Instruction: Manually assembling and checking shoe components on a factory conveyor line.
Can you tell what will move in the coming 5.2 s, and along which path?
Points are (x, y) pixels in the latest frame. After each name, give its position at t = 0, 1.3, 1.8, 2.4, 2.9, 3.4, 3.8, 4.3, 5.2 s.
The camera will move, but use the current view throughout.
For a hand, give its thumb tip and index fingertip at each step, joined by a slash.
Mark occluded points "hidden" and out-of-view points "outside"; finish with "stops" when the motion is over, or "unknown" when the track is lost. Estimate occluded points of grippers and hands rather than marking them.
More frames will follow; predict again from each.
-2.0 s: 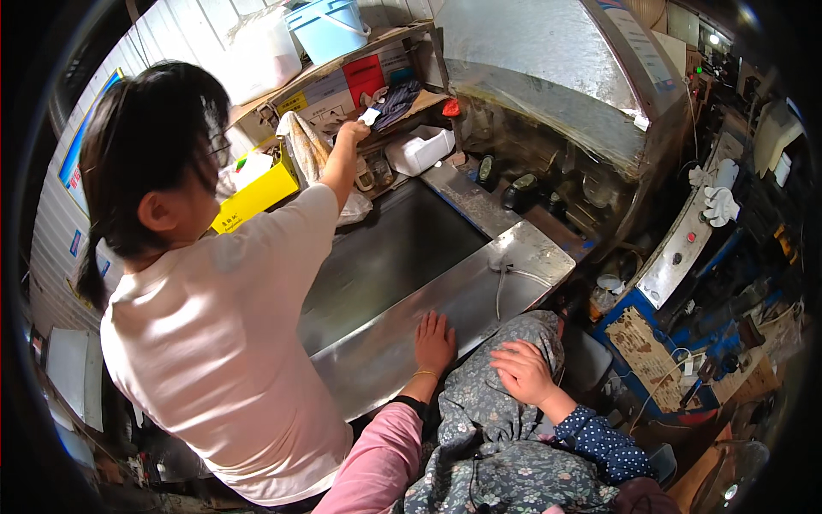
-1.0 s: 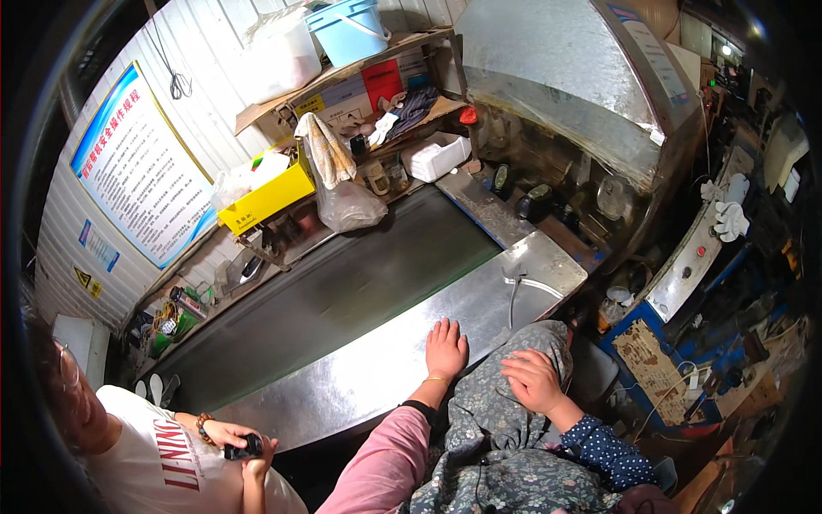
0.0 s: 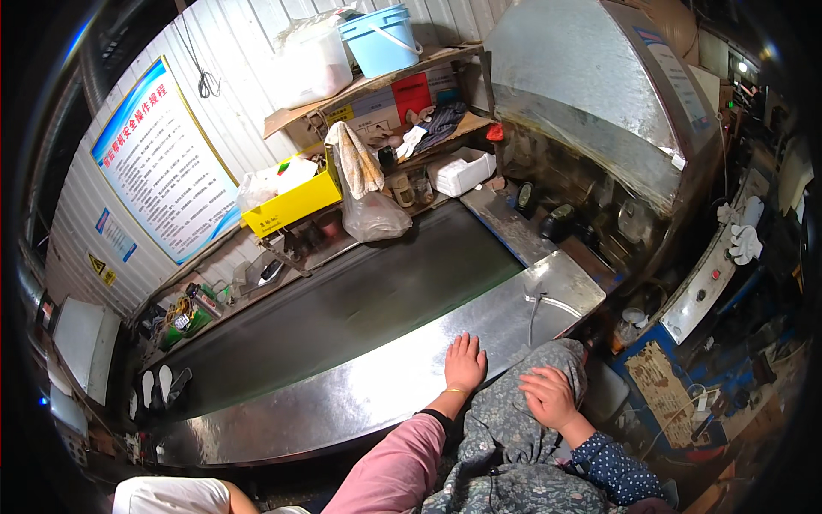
left hand: (483, 353)/(475, 337) (437, 221)/(438, 195) (498, 233)/(494, 219) (549, 317)/(554, 290) (582, 430)/(588, 416) (532, 227)/(531, 221) (633, 213)/(636, 198) (472, 222)/(462, 202) (596, 441)/(613, 424)
right hand: (530, 395)/(524, 389) (519, 398)/(514, 389) (543, 400)/(541, 393) (538, 399)/(536, 393) (530, 426)/(529, 406) (559, 414)/(555, 406) (550, 404)/(549, 401) (554, 409)/(553, 398) (585, 397)/(565, 384)

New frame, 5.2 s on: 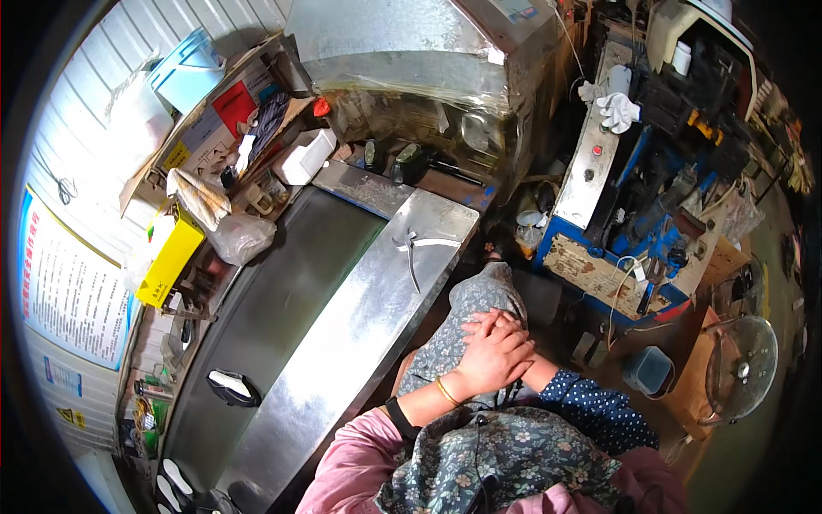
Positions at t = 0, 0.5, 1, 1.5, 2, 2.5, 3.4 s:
black shoe upper on last with white insole: (232, 388) (232, 388) (232, 388) (232, 388) (225, 383) (266, 328) (545, 418)
left hand: (528, 360)/(536, 338) (523, 364)/(528, 347) (520, 364)/(521, 347) (346, 350)/(333, 340) (261, 380)/(257, 388) (281, 362)/(287, 357) (466, 316)/(462, 285)
right hand: (500, 320)/(474, 316) (472, 332)/(450, 328) (497, 314)/(470, 317) (477, 343)/(468, 338) (443, 339)/(435, 335) (422, 329)/(414, 315) (470, 318)/(465, 298)

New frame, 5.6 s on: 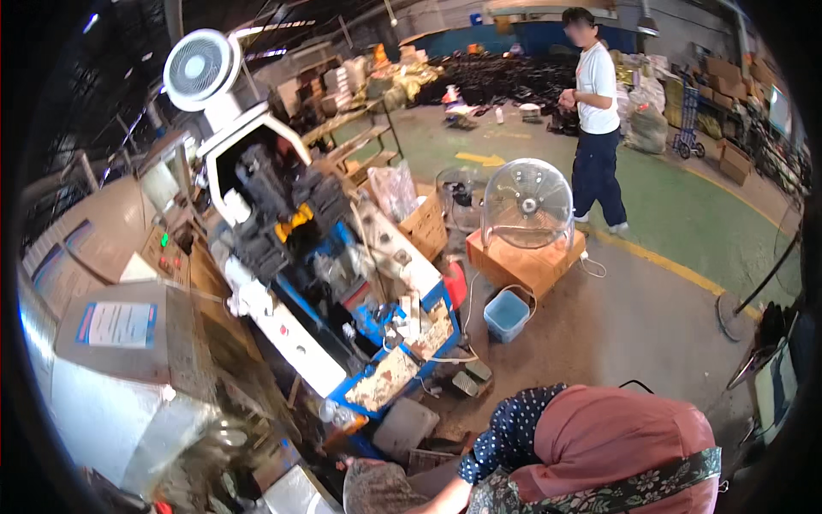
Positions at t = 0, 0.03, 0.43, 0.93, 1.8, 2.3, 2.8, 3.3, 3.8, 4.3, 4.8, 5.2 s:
black shoe upper on last with white insole: hidden hidden outside outside outside (399, 512) (369, 470) (247, 466) stops
left hand: (317, 408)/(312, 394) (318, 408)/(313, 394) (326, 414)/(325, 400) outside/(343, 499) outside (403, 492)/(366, 486) outside outside outside outside outside outside
right hand: outside/(400, 508) outside/(401, 506) (427, 471)/(417, 456) (369, 497)/(367, 497) outside (349, 465)/(351, 487) (381, 421)/(369, 424) (254, 459)/(241, 446) (346, 487)/(343, 488) outside outside outside

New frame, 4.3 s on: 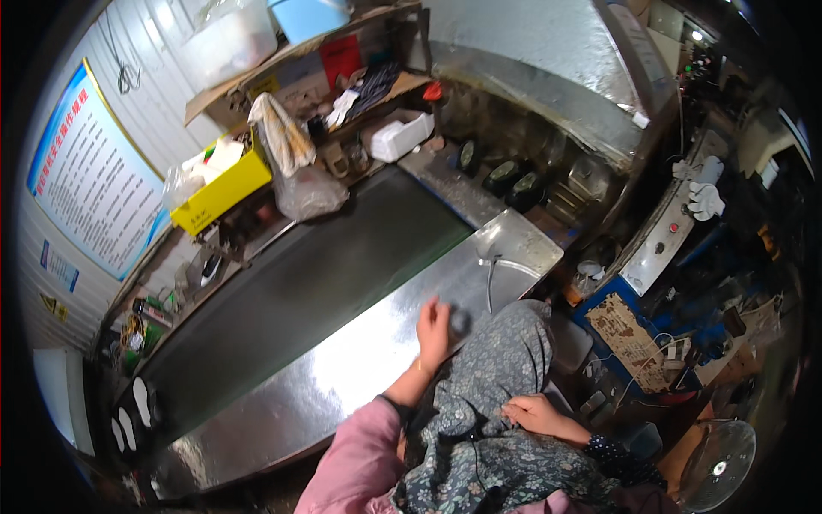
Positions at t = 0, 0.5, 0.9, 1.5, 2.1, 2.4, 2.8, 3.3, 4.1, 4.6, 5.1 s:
black shoe upper on last with white insole: hidden hidden hidden hidden hidden hidden hidden (203, 388) (235, 351) (340, 364) (492, 436)
left hand: (459, 314)/(453, 303) (511, 416)/(517, 385) (512, 412)/(516, 383) (517, 408)/(515, 383) (510, 411)/(510, 384) (515, 406)/(513, 381) (522, 408)/(521, 383) (389, 378)/(384, 369) (260, 360)/(252, 369) (412, 400)/(412, 366) (529, 361)/(521, 327)
right hand: (508, 408)/(507, 411) (489, 420)/(489, 416) (489, 417)/(487, 414) (491, 415)/(497, 413) (488, 418)/(492, 415) (490, 412)/(493, 410) (498, 412)/(500, 411) (501, 410)/(516, 410) (485, 412)/(499, 411) (505, 287)/(503, 252) (534, 340)/(529, 316)

